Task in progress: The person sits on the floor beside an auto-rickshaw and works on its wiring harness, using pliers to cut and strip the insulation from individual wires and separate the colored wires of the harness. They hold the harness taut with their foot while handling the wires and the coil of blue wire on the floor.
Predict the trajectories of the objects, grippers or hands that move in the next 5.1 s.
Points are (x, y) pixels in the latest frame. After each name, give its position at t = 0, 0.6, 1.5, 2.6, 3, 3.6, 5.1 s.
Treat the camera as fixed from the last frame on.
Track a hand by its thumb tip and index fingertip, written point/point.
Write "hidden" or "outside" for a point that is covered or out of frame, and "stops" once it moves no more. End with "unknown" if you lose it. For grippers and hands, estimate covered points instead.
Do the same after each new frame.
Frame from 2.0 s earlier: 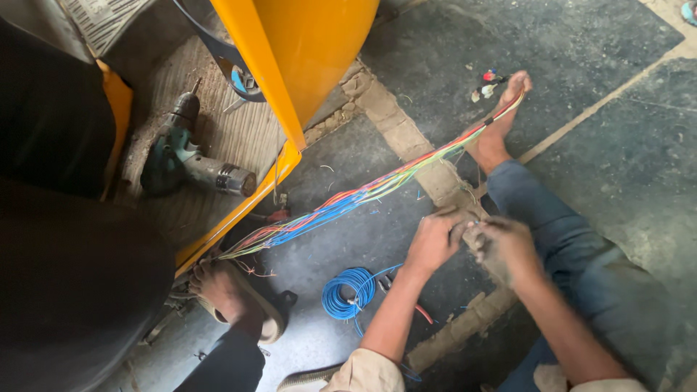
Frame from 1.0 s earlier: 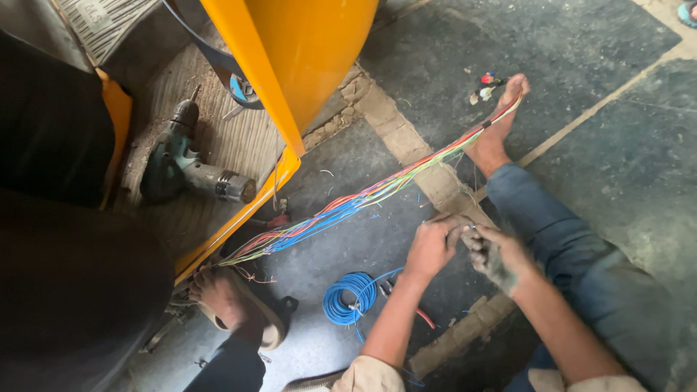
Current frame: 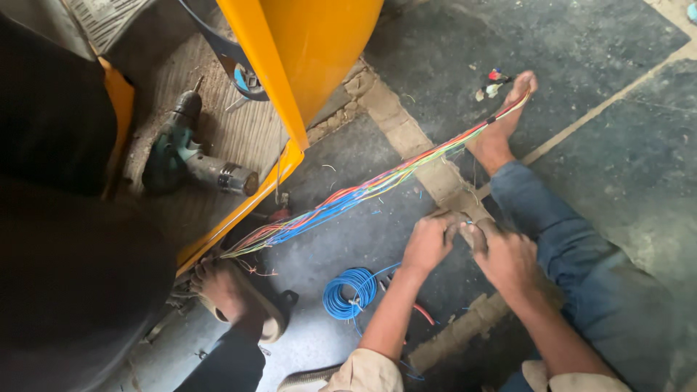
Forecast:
red-handled pliers: (415, 307) (415, 307) (477, 240) (471, 242) (467, 265) (424, 292) (424, 292)
blue wire strand: (464, 221) (448, 218) (439, 218) (435, 219) (434, 222) (403, 221) (327, 246)
left hand: (454, 228)/(461, 219) (447, 221)/(450, 214) (441, 219)/(442, 211) (434, 223)/(437, 214) (443, 225)/(442, 216) (406, 216)/(410, 221) (262, 254)/(267, 253)
right hand: (471, 227)/(466, 232) (432, 251)/(430, 251) (487, 262)/(493, 237) (478, 259)/(487, 243) (475, 261)/(461, 268) (421, 212)/(413, 222) (317, 250)/(314, 243)

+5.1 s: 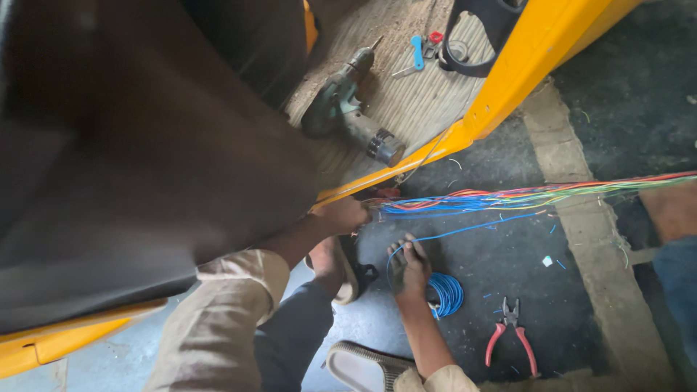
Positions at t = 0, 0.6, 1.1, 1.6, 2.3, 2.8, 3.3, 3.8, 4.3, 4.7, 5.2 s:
red-handled pliers: (511, 330) (511, 330) (511, 330) (511, 330) (511, 330) (511, 330) (507, 327) (422, 294) (367, 253) stops
blue wire strand: (419, 240) (381, 226) (367, 227) (360, 227) (356, 229) (354, 229) (360, 228) (360, 229) stops
left hand: (356, 221)/(360, 222) (373, 218)/(382, 214) (382, 211)/(398, 197) (378, 213)/(390, 210) (377, 213)/(383, 210) (383, 208)/(396, 196) (384, 208)/(396, 202) (376, 217)/(390, 212) (375, 220)/(383, 219) stops
right hand: (408, 239)/(407, 231) (384, 225)/(386, 221) (370, 223)/(372, 218) (367, 219)/(367, 213) (363, 218)/(366, 213) (362, 215)/(365, 211) (491, 327)/(531, 343) (414, 286)/(412, 290) (375, 247)/(359, 250) (377, 242)/(360, 240) (376, 238)/(361, 242)

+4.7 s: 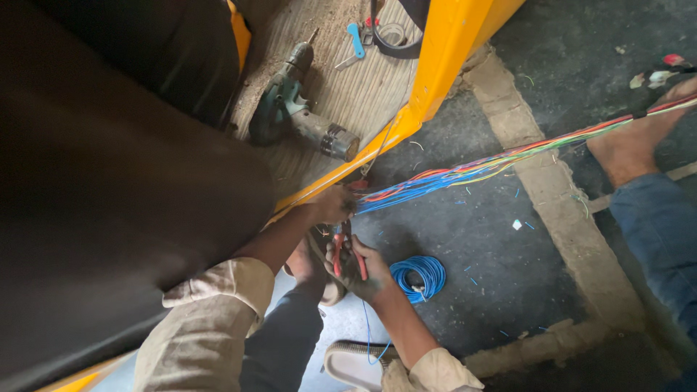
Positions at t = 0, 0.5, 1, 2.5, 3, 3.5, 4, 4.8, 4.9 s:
red-handled pliers: (346, 246) (345, 246) (344, 247) (399, 264) (465, 261) (486, 260) (477, 259) (458, 283) (459, 283)
blue wire strand: (341, 224) (341, 224) (345, 224) (399, 210) (443, 230) (463, 234) (455, 237) (445, 246) (446, 246)
left hand: (351, 214)/(356, 214) (350, 214)/(356, 214) (351, 218)/(356, 215) (386, 220)/(398, 214) (437, 230)/(445, 226) (459, 243)/(466, 242) (458, 242)/(463, 239) (432, 240)/(436, 248) (432, 240)/(435, 250)
right hand: (354, 236)/(337, 238) (352, 233)/(338, 240) (353, 236)/(340, 240) (387, 268)/(389, 264) (455, 267)/(471, 249) (476, 269)/(492, 251) (467, 269)/(479, 261) (470, 268)/(458, 292) (471, 268)/(458, 292)

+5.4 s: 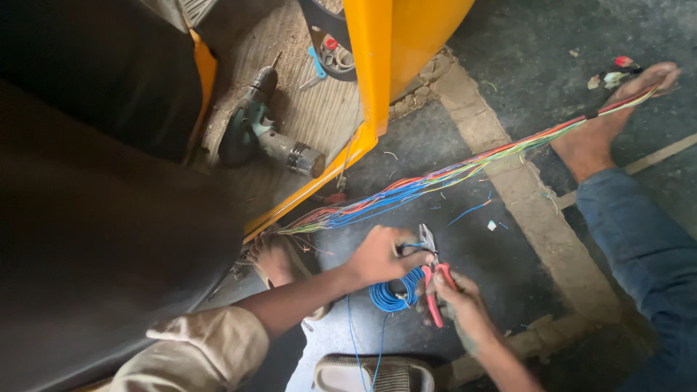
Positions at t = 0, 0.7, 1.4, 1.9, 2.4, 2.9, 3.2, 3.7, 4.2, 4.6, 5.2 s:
red-handled pliers: (433, 272) (464, 301) stops
blue wire strand: (413, 245) (402, 263) (344, 241) (339, 234) (340, 240) (348, 234) (344, 243) stops
left hand: (428, 260)/(410, 257) (385, 261)/(385, 252) (353, 244)/(352, 240) (346, 237)/(346, 229) (353, 240)/(347, 235) (353, 242)/(351, 236) (354, 241)/(351, 236) (353, 241)/(351, 237) (351, 243)/(348, 236) stops
right hand: (439, 275)/(425, 285) (408, 253)/(411, 244) (343, 232)/(344, 225) (345, 238)/(341, 227) (350, 245)/(349, 240) (344, 241)/(343, 231) (360, 241)/(353, 233) (356, 243)/(354, 235) stops

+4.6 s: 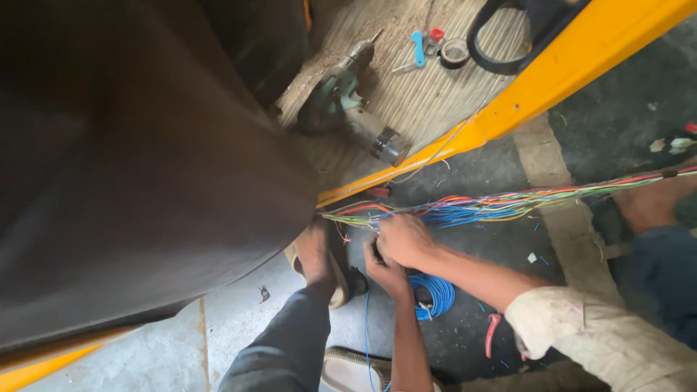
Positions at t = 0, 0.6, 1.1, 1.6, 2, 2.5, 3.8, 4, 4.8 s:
red-handled pliers: (497, 329) (497, 329) (497, 318) (448, 285) (413, 251) (413, 256) (486, 314) (484, 309) (537, 276)
blue wire strand: (376, 232) (372, 234) (377, 234) (371, 232) (370, 234) (371, 234) (364, 289) (381, 333) (475, 250)
left hand: (381, 240)/(375, 235) (382, 240)/(373, 233) (378, 237)/(374, 232) (374, 234)/(373, 230) (375, 237)/(372, 231) (376, 232)/(375, 230) (388, 256)/(389, 236) (386, 254)/(384, 245) (489, 252)/(488, 244)
right hand: (381, 238)/(387, 235) (381, 240)/(384, 230) (476, 320)/(510, 309) (452, 295)/(450, 272) (420, 261)/(420, 242) (423, 269)/(422, 247) (472, 292)/(463, 314) (463, 302)/(456, 305) (498, 278)/(511, 263)

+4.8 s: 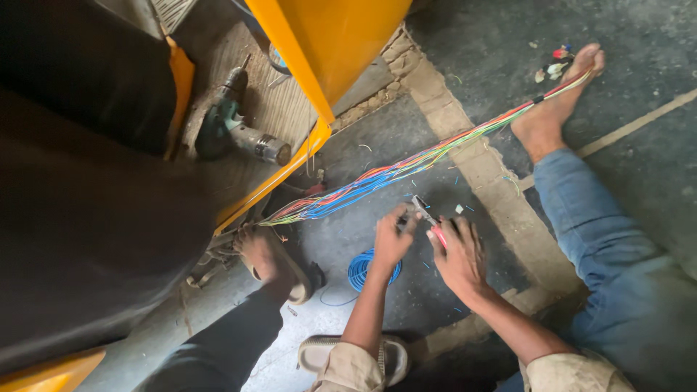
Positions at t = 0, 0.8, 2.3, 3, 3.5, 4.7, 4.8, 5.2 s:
red-handled pliers: (432, 223) (430, 240) (447, 250) stops
blue wire strand: (407, 217) (399, 222) (425, 230) (438, 234) (411, 220) (420, 214) stops
left hand: (419, 214)/(418, 208) (404, 223)/(400, 232) (484, 200)/(480, 195) (501, 215)/(503, 207) (469, 208)/(476, 201) (476, 208)/(482, 203) stops
right hand: (432, 235)/(440, 218) (421, 242)/(426, 261) (528, 198)/(539, 197) (513, 228)/(513, 209) (491, 214)/(490, 205) (489, 211)/(482, 220) (493, 218)/(498, 217) (494, 215)/(498, 220)

